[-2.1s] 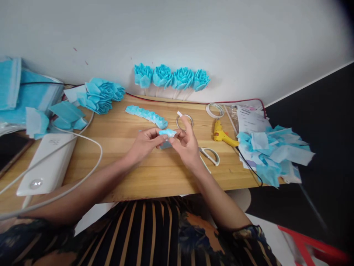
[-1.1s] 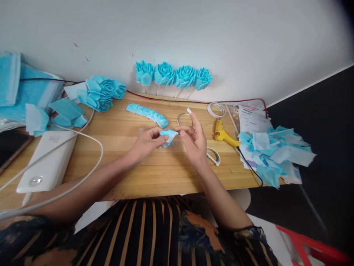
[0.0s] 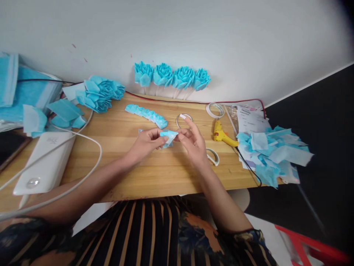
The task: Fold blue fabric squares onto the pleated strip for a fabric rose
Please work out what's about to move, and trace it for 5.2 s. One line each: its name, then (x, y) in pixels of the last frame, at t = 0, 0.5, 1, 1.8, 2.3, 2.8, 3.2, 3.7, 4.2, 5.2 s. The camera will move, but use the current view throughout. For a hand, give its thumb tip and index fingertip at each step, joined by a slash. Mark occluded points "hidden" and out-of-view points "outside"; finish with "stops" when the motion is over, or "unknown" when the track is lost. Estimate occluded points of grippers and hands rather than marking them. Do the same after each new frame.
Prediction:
small piece of white tape: (183, 116) (180, 116) (180, 116) (183, 113) (187, 113) (178, 117) (177, 118) (174, 120) (172, 119) (176, 116)
right hand: (178, 134)/(182, 116) (175, 134)/(180, 116) (174, 135)/(180, 116) (177, 137)/(183, 114) (183, 130)/(186, 114) (175, 134)/(177, 118) (173, 137)/(176, 119) (171, 138)/(173, 119) (169, 138)/(171, 119) (169, 139)/(176, 115)

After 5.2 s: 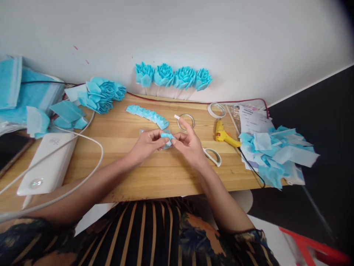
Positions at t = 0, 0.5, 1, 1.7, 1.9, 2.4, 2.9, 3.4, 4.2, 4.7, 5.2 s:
folded blue fabric petal: (168, 137) (167, 137) (166, 136) (167, 136) (168, 136) (169, 136) (171, 135) (170, 137) (171, 136) (173, 136) (175, 139)
small piece of white tape: (177, 117) (175, 140) hidden hidden hidden hidden hidden hidden hidden hidden hidden
right hand: (170, 139)/(177, 116) (178, 137)/(180, 139) (171, 140)/(172, 142) (172, 139)/(173, 141) (173, 139)/(174, 140) (171, 139)/(177, 124) (174, 139)/(183, 116) (179, 139)/(181, 120) (177, 137)/(179, 122) (181, 139)/(179, 125) (177, 143)/(180, 126)

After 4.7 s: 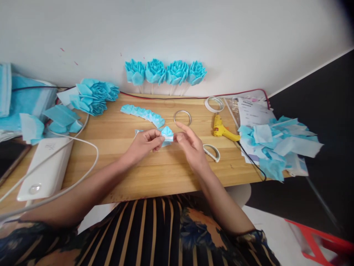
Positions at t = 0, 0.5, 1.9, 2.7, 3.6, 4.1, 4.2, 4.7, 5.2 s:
folded blue fabric petal: (168, 134) (170, 137) (167, 138) (171, 136) (165, 131) (165, 125) (165, 126) (163, 128) (164, 129)
left hand: (167, 138)/(160, 144) (168, 140)/(163, 143) (168, 143)/(163, 146) (167, 136)/(164, 140) (165, 134)/(160, 137) (164, 136)/(166, 138) (163, 135)/(165, 137) (161, 136)/(162, 136) (160, 136)/(162, 138)
right hand: (176, 136)/(174, 123) (173, 141)/(175, 123) (172, 143)/(168, 145) (172, 141)/(173, 125) (169, 137)/(165, 123) (169, 133)/(167, 117) (168, 133)/(167, 118) (167, 136)/(165, 121) (169, 136)/(165, 123)

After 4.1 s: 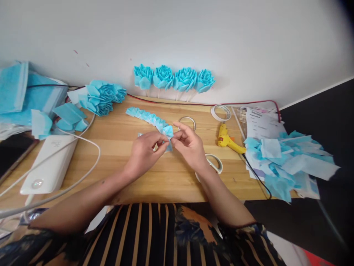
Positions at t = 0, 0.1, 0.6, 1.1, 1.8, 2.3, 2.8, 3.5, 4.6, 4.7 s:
left hand: (166, 143)/(168, 146) (166, 142)/(167, 143) (164, 142)/(165, 143) (162, 142)/(164, 144) (164, 141)/(164, 144) (163, 138)/(160, 137) (166, 142)/(161, 145) (165, 142)/(164, 143) (165, 141)/(161, 144) (165, 141)/(160, 144)

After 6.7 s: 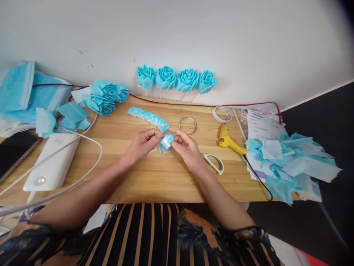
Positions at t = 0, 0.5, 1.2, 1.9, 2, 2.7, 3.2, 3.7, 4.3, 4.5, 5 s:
left hand: (165, 135)/(161, 142) (164, 134)/(163, 140) (167, 139)/(163, 142) (168, 139)/(163, 142) (167, 139)/(163, 141) (168, 141)/(164, 143) (168, 143)/(164, 146) (169, 142)/(162, 146) (165, 132)/(161, 142) (171, 142)/(165, 144) (167, 142)/(162, 145)

